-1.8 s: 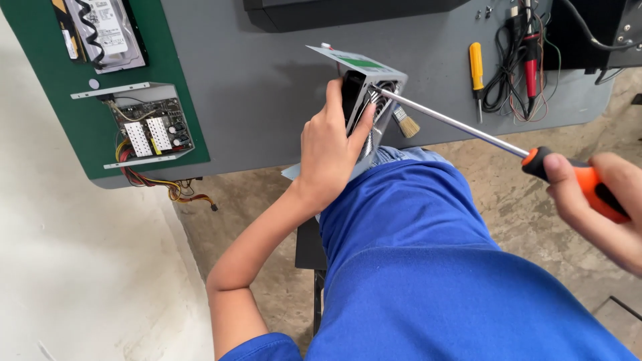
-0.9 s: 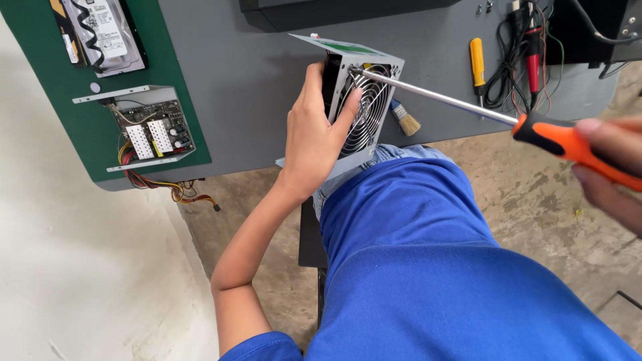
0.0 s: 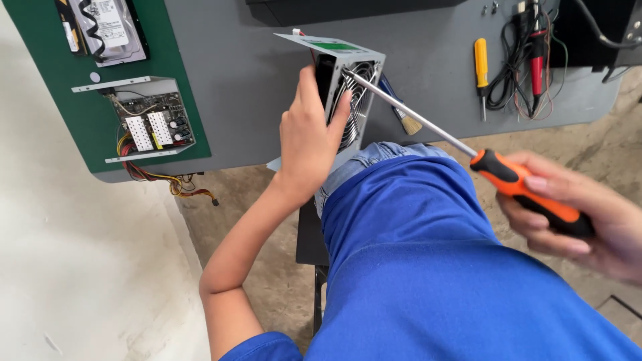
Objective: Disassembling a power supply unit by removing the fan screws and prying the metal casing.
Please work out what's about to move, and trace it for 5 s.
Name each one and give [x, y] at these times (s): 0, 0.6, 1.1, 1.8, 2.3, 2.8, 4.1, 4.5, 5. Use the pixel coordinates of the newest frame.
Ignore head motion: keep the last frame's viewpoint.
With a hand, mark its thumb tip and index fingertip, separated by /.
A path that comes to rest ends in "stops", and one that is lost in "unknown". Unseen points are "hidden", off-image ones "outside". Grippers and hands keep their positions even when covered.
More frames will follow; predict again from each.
grey power supply cover with fan: [344, 98] [354, 92] [353, 76] [408, 100] [387, 105] [339, 118] [335, 42] [354, 57] [380, 49]
orange and black screwdriver: [476, 157] [515, 167] [499, 161] [520, 108] [463, 108] [461, 84] [461, 84] hidden hidden
small silver screw: hidden hidden hidden hidden hidden hidden [534, 69] [468, 139] [473, 135]
left hand: [347, 92]/[320, 70] [363, 97]/[330, 70] [355, 86]/[325, 60] [351, 90]/[359, 75] [310, 78]/[344, 64] [283, 104]/[317, 87] [372, 133]/[333, 74] [411, 149]/[406, 112] [414, 152]/[412, 113]
right hand: [530, 181]/[482, 176] [532, 217]/[511, 165] [538, 178]/[491, 194] [527, 138]/[512, 133] [449, 126]/[459, 113] [517, 8]/outside [543, 58]/[550, 56] [483, 101]/[479, 126] [468, 114]/[443, 148]

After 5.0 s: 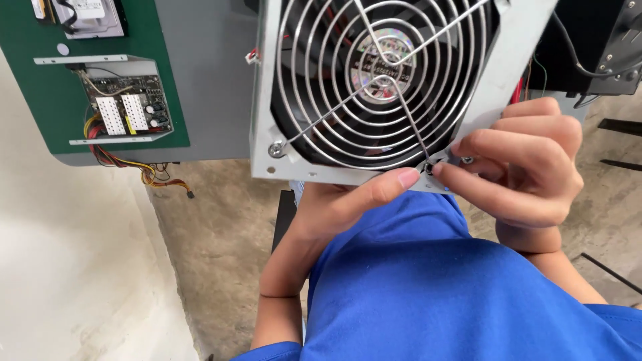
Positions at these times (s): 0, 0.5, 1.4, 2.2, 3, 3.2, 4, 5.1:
grey power supply cover with fan: [386, 65] [405, 76] [414, 89] [417, 95] [382, 105] [367, 113] [378, 105] [371, 102]
small silver screw: [467, 159] [486, 173] [460, 157] [457, 170] hidden hidden hidden hidden
left hand: [411, 171]/[412, 131] [434, 150]/[425, 121] [433, 142]/[421, 122] [433, 146]/[420, 112] [436, 143]/[431, 115] [439, 146]/[434, 121] [419, 133]/[406, 126] [410, 128]/[402, 134]
right hand: [465, 138]/[437, 169] [479, 178]/[459, 190] [451, 148]/[428, 163] [483, 144]/[474, 170] [447, 151]/[440, 162] [431, 152]/[447, 164] [425, 152]/[425, 152] [425, 149]/[430, 165]

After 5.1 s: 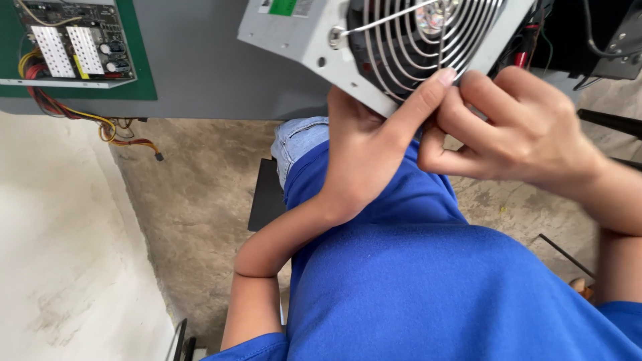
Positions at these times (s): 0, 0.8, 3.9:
grey power supply cover with fan: [401, 35] [399, 19] [308, 10]
left hand: [447, 74]/[435, 82] [417, 78]/[395, 45] [404, 66]/[383, 22]
right hand: [451, 108]/[454, 129] [494, 71]/[504, 45] unknown

